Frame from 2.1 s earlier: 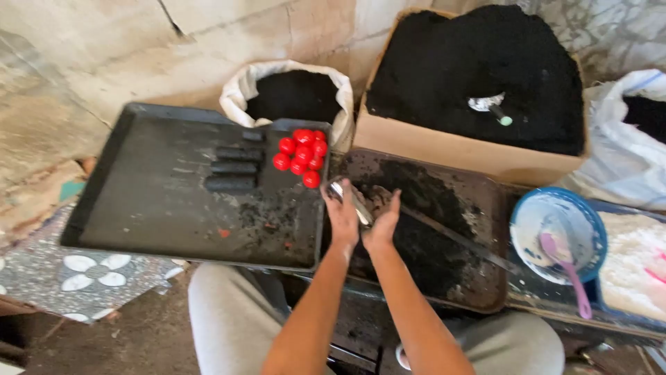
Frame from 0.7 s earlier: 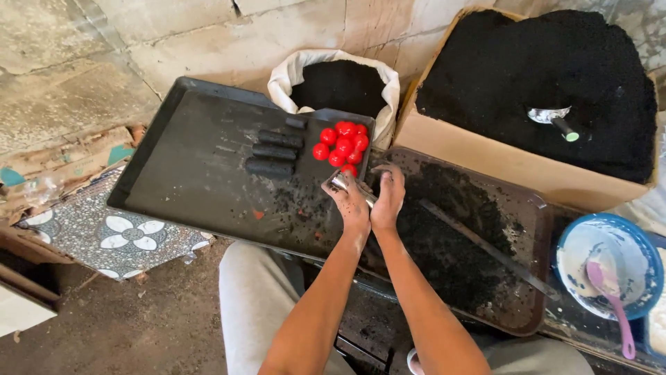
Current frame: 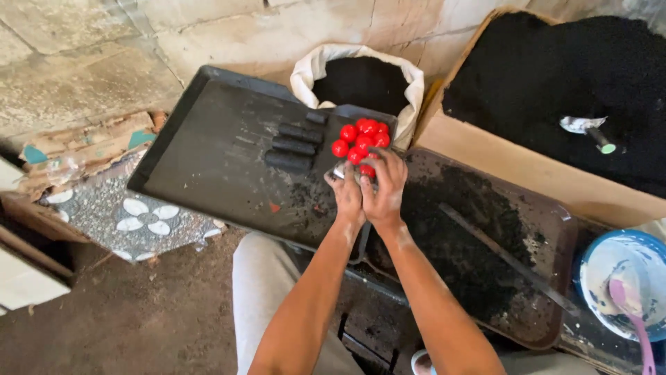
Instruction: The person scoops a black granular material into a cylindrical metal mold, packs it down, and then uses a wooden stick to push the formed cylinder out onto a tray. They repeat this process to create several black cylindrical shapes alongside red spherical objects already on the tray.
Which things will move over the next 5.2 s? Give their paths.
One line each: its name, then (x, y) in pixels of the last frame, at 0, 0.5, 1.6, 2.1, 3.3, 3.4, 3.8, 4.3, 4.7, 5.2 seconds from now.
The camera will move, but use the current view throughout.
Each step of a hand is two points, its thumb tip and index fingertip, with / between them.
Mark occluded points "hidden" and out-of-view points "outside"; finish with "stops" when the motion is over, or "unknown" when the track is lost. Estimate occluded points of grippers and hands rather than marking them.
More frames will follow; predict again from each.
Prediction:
cylindrical metal mold: (350, 177) (341, 177) (289, 188) (286, 189) (289, 188) (289, 187) (287, 186) stops
long dark wooden stick: (508, 259) (508, 259) (493, 247) (497, 249) (367, 229) (367, 230) (366, 228) (364, 224) stops
left hand: (363, 184)/(350, 169) (349, 176)/(337, 168) (264, 176)/(280, 174) (264, 173)/(279, 181) (279, 169)/(283, 179) (280, 168)/(283, 176) stops
right hand: (361, 178)/(361, 162) (345, 180)/(339, 168) (525, 294)/(537, 277) (524, 285)/(536, 288) (390, 254)/(397, 253) (391, 254)/(401, 256) (390, 251)/(399, 247) (388, 243)/(399, 237) (389, 239)/(399, 233) (388, 237)/(399, 231)

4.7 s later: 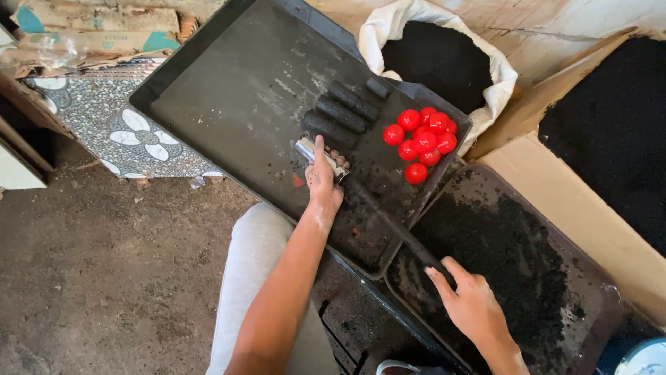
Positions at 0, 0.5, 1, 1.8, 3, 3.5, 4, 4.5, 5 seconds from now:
long dark wooden stick: (401, 232) (399, 232) (398, 228) (395, 227) (393, 224) (390, 220) (388, 218) stops
right hand: (430, 272)/(439, 265) (429, 270)/(440, 263) (428, 265)/(439, 266) (424, 265)/(437, 260) (422, 259)/(435, 255) (419, 257)/(433, 253) (419, 254)/(433, 250) (414, 252)/(428, 250) (411, 249)/(424, 245)

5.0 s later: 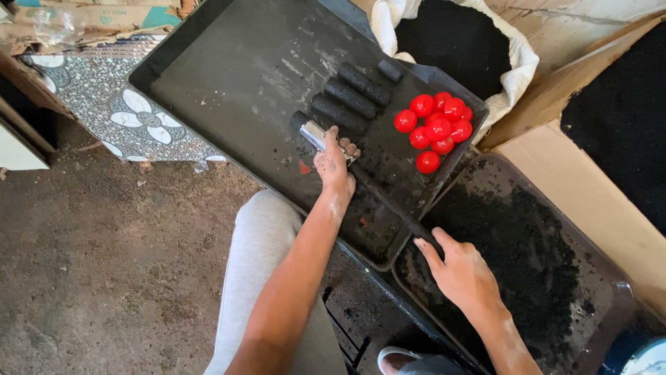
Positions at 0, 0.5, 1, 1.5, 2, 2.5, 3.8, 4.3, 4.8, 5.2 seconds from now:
cylindrical metal mold: (327, 143) (326, 145) (328, 146) (332, 151) (334, 154) (339, 159) (365, 183) (386, 189) (451, 194) (494, 200)
long dark wooden stick: (393, 205) (390, 204) (388, 202) (387, 200) (386, 199) (384, 198) (388, 206) (414, 223) (497, 285) (562, 318)
left hand: (334, 128)/(331, 134) (335, 130)/(332, 137) (336, 131)/(333, 140) (338, 135)/(342, 146) (341, 135)/(343, 150) (344, 141)/(348, 157) (373, 166)/(379, 187) (398, 174)/(394, 187) (476, 181)/(461, 199) (522, 211)/(504, 219)
right hand: (420, 241)/(433, 237) (418, 241)/(431, 233) (415, 237)/(430, 239) (416, 237)/(425, 234) (418, 236)/(427, 232) (414, 235)/(426, 229) (412, 237)/(425, 228) (436, 254)/(447, 246) (522, 336)/(532, 331) (576, 359)/(581, 360)

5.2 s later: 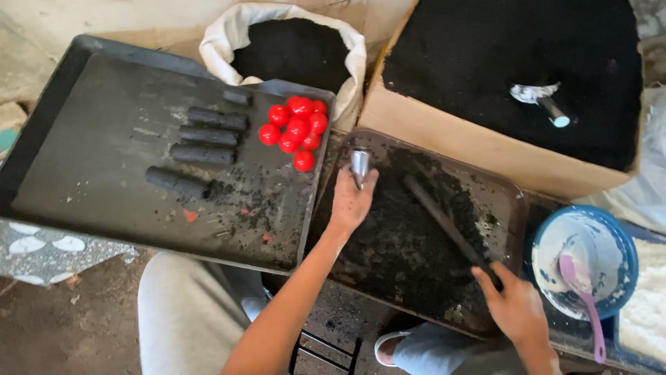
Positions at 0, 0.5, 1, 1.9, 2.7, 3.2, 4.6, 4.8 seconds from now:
cylindrical metal mold: (359, 170) (374, 192) (373, 200) stops
long dark wooden stick: (460, 241) (451, 219) (459, 232) stops
black molded cylinder: (178, 182) (178, 182) (178, 182) (175, 186) (184, 186) (187, 186) (200, 181) (192, 177)
left hand: (375, 170)/(367, 182) (386, 200)/(373, 180) (338, 211)/(333, 202) (148, 194)/(151, 167) (155, 189)/(162, 172) (154, 189)/(161, 171) (169, 186)/(156, 167) (245, 191)/(236, 180)
right hand: (476, 271)/(491, 268) (463, 244)/(479, 245) (435, 237)/(448, 230) (187, 204)/(187, 180) (186, 196)/(189, 177) (186, 197)/(188, 179) (211, 202)/(212, 178) (320, 206)/(323, 191)

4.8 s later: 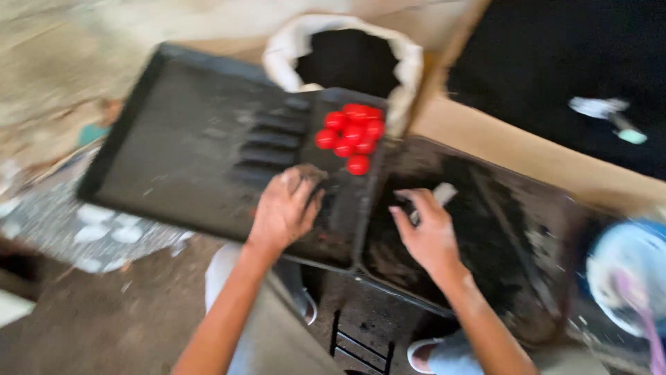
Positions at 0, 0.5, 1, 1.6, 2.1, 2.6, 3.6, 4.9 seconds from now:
cylindrical metal mold: (433, 203) (439, 205) (438, 201) (412, 190) (435, 192) (435, 202) (423, 213) (431, 217)
left hand: (328, 191)/(322, 181) (446, 228)/(439, 200) (456, 209)/(443, 189) (436, 177)/(408, 170) (453, 197)/(437, 177) (455, 207)/(438, 187) (434, 225)/(434, 209) (434, 227)/(440, 216)
right hand: (392, 209)/(396, 196) (483, 254)/(491, 240) (451, 214)/(468, 193) (408, 233)/(416, 202) (410, 242)/(413, 232) (472, 226)/(479, 204) (444, 259)/(446, 237) (444, 255)/(446, 248)

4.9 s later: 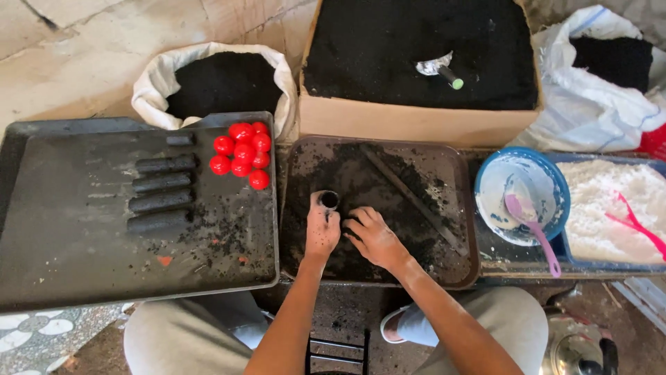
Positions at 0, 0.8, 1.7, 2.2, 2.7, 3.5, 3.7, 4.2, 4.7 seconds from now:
cylindrical metal mold: (328, 204) (371, 195) (362, 202) stops
left hand: (330, 212)/(333, 200) (382, 197)/(379, 190) (371, 207)/(371, 202) (370, 207)/(371, 203) (367, 207)/(368, 210) (376, 209)/(372, 203) (374, 207)/(371, 205) stops
right hand: (347, 235)/(346, 227) (412, 185)/(420, 195) (396, 173)/(404, 178) (394, 154)/(392, 183) (354, 177)/(353, 189) (384, 195)/(379, 185) (374, 250)/(376, 217) (363, 274)/(355, 250) (373, 259)/(386, 260)

